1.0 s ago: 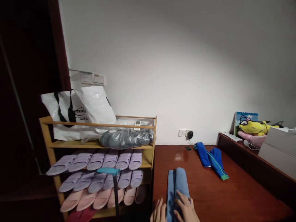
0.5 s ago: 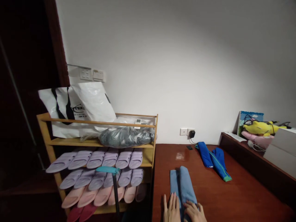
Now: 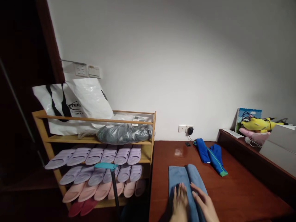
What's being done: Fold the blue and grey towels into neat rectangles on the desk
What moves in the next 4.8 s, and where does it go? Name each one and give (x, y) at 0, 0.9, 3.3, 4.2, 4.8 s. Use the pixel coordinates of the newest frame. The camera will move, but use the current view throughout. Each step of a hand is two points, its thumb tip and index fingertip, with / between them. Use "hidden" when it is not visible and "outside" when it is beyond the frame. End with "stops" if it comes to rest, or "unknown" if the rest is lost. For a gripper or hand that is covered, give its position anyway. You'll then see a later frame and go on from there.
light blue towel: (186, 190) (189, 196) (188, 184) (193, 190) (194, 197)
left hand: (185, 200)/(185, 188) (178, 200)/(176, 186) unknown
right hand: (195, 193)/(191, 187) (221, 205)/(212, 192) (213, 163)/(214, 162) (207, 206)/(207, 196) (217, 193)/(217, 185)

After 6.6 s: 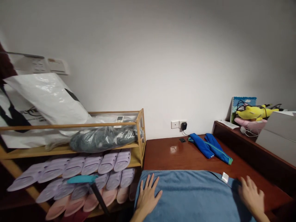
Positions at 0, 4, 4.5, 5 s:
right hand: (241, 187)/(240, 180) (226, 198)/(226, 186) (199, 188)/(198, 176) (188, 175)/(191, 167)

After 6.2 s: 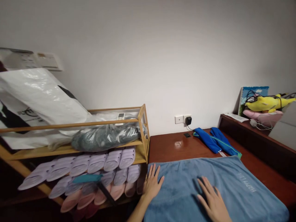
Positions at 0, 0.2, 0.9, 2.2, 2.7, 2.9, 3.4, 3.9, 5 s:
light blue towel: (206, 190) (204, 190) (205, 191) (199, 189) (203, 192) (201, 189) (203, 190) (205, 186) (208, 190)
right hand: (199, 198)/(198, 181) (220, 197)/(219, 182) (247, 195)/(246, 185) (220, 179)/(222, 167) (232, 192)/(231, 179) (240, 201)/(237, 187) (229, 178)/(232, 169) (222, 166)/(225, 159) (197, 189)/(195, 175)

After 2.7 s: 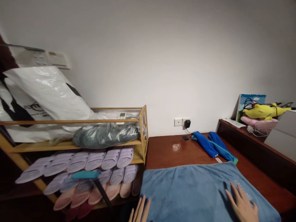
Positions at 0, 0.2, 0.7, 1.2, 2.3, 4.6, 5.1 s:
light blue towel: (199, 195) (197, 193) (199, 193) (201, 189) (203, 192) (202, 201) (199, 190)
right hand: (227, 196)/(227, 183) (234, 205)/(232, 192) (225, 182)/(228, 173) (219, 170)/(222, 163) (193, 192)/(191, 177) outside unknown

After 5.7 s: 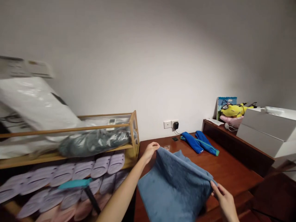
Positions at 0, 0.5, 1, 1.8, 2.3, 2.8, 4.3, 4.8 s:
light blue towel: (177, 182) (168, 192) (166, 184) (170, 216) (170, 211) (166, 190) (167, 190) (169, 191)
left hand: (161, 145)/(160, 146) (137, 152)/(138, 148) (131, 152)/(133, 146) (116, 176)/(115, 182) (135, 164)/(134, 169) (144, 157)/(143, 158) outside/(162, 201) outside/(162, 210)
right hand: (211, 184)/(211, 189) (202, 154)/(202, 151) (202, 150)/(200, 144) (222, 155)/(220, 153) (198, 155)/(199, 156) (184, 154)/(184, 156) outside/(182, 206) (199, 212)/(200, 209)

